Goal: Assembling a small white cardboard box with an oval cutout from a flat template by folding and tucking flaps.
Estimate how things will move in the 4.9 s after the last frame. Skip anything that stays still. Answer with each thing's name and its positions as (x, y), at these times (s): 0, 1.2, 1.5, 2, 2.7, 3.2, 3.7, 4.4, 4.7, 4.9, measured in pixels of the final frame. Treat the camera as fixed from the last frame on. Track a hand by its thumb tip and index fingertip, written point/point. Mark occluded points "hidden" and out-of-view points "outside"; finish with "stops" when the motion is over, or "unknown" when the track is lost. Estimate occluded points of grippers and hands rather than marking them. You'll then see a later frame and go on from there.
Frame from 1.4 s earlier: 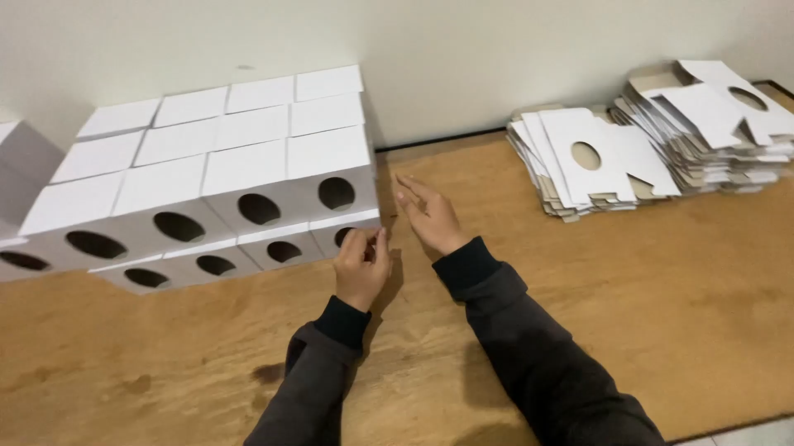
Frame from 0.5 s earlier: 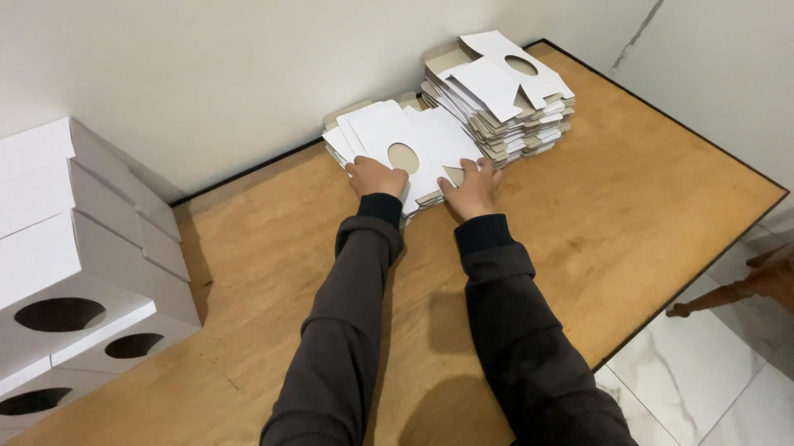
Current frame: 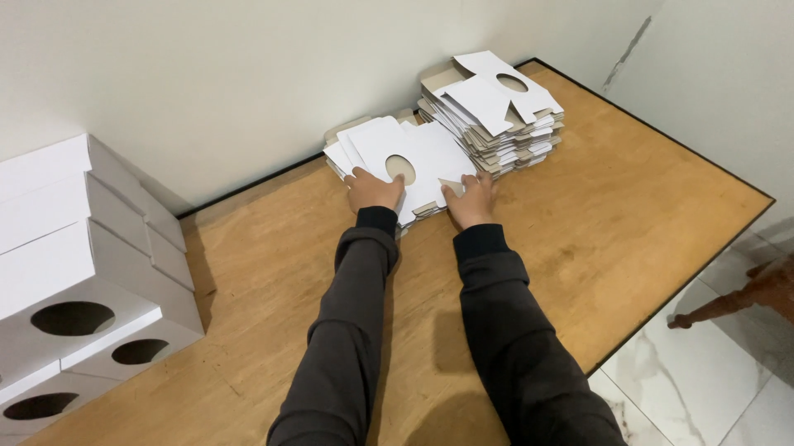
white cardboard box template with oval cutout: (414, 162) (259, 378) outside (240, 434) (224, 435) (226, 408) (210, 383) (201, 443) (238, 415) (246, 405)
left hand: (397, 179)/(364, 177) (257, 381)/(252, 348) (173, 440)/(201, 397) (146, 444)/outside outside outside outside outside outside outside
right hand: (445, 189)/(463, 179) (244, 363)/(274, 282) outside/(290, 331) (269, 369)/(291, 371) (309, 349)/(321, 382) (317, 345)/(322, 377) (314, 356)/(310, 383) outside/(282, 358) (300, 362)/(298, 340) (328, 327)/(330, 342)

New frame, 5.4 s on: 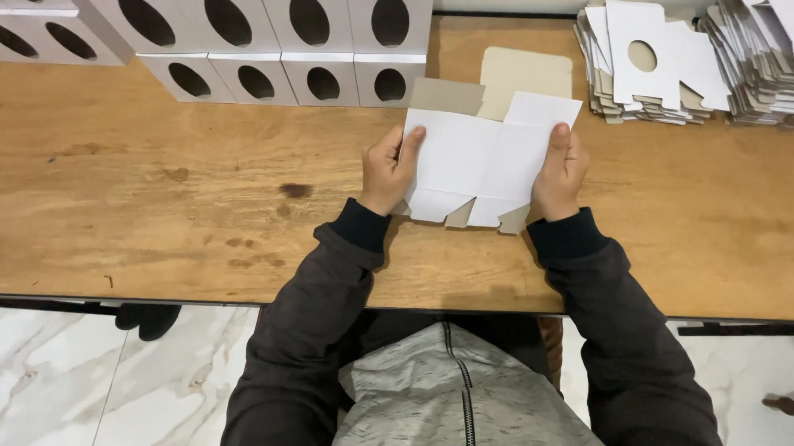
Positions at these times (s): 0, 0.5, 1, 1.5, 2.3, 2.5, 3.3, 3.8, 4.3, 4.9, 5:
white cardboard box template with oval cutout: (486, 151) (485, 149) (483, 149) (494, 147) (496, 136) (498, 131) (488, 145) (478, 159) stops
left hand: (418, 129)/(411, 160) (406, 122)/(406, 117) (411, 121)/(393, 94) (486, 202)/(439, 106) (463, 204)/(475, 144) (451, 169)/(459, 161) (465, 180)/(465, 157) (455, 168)/(463, 169) (458, 158)/(460, 165) (467, 171)/(467, 179) (466, 175)/(468, 178)
right hand: (570, 129)/(544, 150) (565, 140)/(539, 160) (559, 135)/(535, 145) (566, 143)/(557, 121) (566, 124)/(552, 105) (582, 128)/(569, 112) (498, 163)/(494, 168) (476, 168)/(481, 174) (497, 154)/(502, 178) (489, 150)/(489, 167) (491, 156)/(491, 173)

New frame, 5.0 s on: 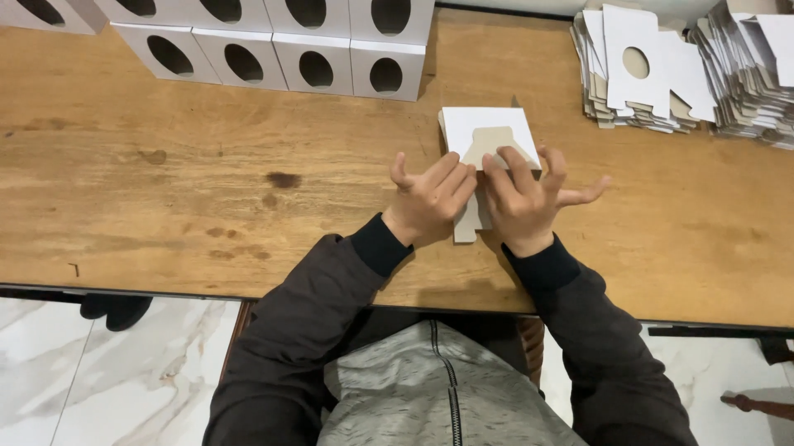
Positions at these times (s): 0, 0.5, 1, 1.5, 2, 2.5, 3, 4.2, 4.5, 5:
white cardboard box template with oval cutout: (484, 159) (471, 152) (493, 152) (508, 145) (493, 117) (497, 122) (496, 109) (470, 154) (484, 162) (472, 169)
left hand: (467, 172)/(468, 176) (438, 140)/(440, 152) (477, 188)/(458, 170) (482, 208)/(465, 151) (463, 151)/(455, 156) (473, 163)/(453, 152) (459, 162)/(450, 148) (453, 163)/(448, 160) (450, 176)/(448, 185) (454, 172)/(461, 178)
right hand: (494, 154)/(493, 171) (525, 136)/(509, 137) (541, 136)/(577, 121) (555, 136)/(599, 128) (488, 164)/(491, 158) (493, 167)/(480, 162) (514, 167)/(520, 152) (508, 158)/(506, 156) (530, 171)/(546, 176) (481, 173)/(499, 168)

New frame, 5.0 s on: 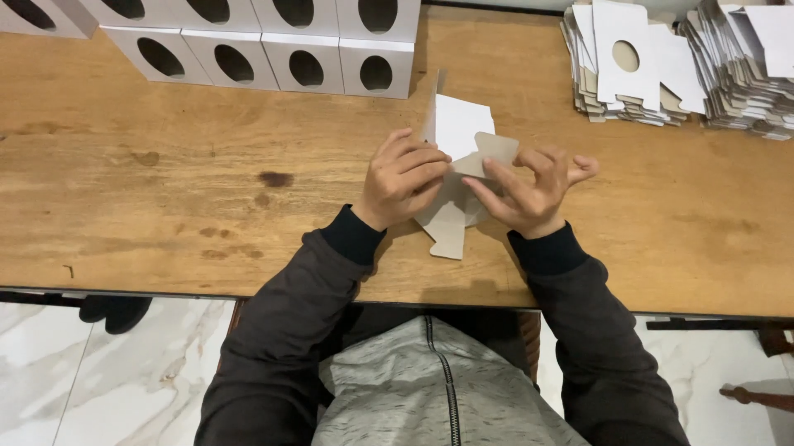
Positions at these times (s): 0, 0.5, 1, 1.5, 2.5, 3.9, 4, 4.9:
white cardboard box template with oval cutout: (462, 164) (461, 161) (456, 159) (451, 156) (452, 147) (455, 133) (451, 129) (465, 169)
left hand: (444, 167)/(451, 173) (444, 162)/(448, 173) (445, 155)/(447, 167) (444, 152)/(445, 164) (430, 146)/(429, 158) (447, 161)/(454, 157) (436, 161)/(446, 154) (466, 175)/(469, 180)
right hand: (470, 168)/(489, 162) (480, 172)/(463, 170) (490, 162)/(470, 163) (497, 159)/(484, 156) (486, 145)/(523, 129) (512, 143)/(498, 148) (519, 134)/(511, 139) (489, 169)/(515, 151)

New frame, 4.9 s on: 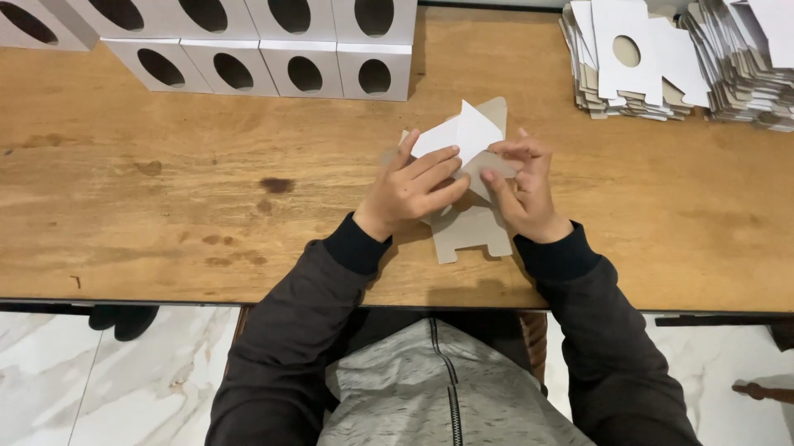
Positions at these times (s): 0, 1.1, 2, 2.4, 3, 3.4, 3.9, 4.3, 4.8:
white cardboard box template with oval cutout: (464, 171) (469, 148) (454, 124) (482, 146) (449, 148) (446, 108) (440, 123) (441, 162) (449, 197)
left hand: (465, 177)/(468, 182) (457, 169)/(458, 172) (425, 159)/(429, 168) (449, 170)/(441, 169) (431, 145)/(429, 160) (427, 163)/(429, 165) (420, 216)/(396, 193) (405, 165)/(366, 109) (431, 214)/(399, 125)
right hand: (488, 171)/(513, 152) (491, 163)/(470, 164) (483, 145)/(526, 119) (496, 153)/(483, 141) (492, 148)/(498, 155) (475, 161)/(496, 147) (484, 166)/(491, 180) (509, 185)/(484, 195) (522, 185)/(501, 141)

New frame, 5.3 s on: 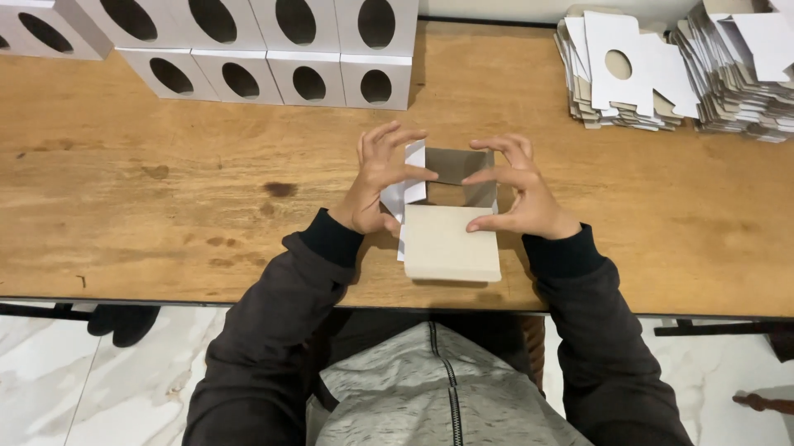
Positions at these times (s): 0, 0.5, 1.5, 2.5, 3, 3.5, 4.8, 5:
white cardboard box template with oval cutout: (449, 204) (459, 184) (459, 189) (455, 192) (454, 194) (450, 191) stops
left hand: (394, 240)/(436, 177) (442, 205)/(438, 188) (444, 196)/(437, 194) (432, 202)/(413, 199) (426, 213)/(378, 191) (423, 222)/(398, 185) (437, 232)/(438, 233) (433, 232)/(438, 234)
right hand: (464, 231)/(464, 183) (458, 207)/(465, 195) (456, 199)/(462, 195) (479, 201)/(500, 195) (482, 215)/(454, 190) (476, 230)/(442, 201) (451, 238)/(437, 213) (451, 239)/(440, 219)

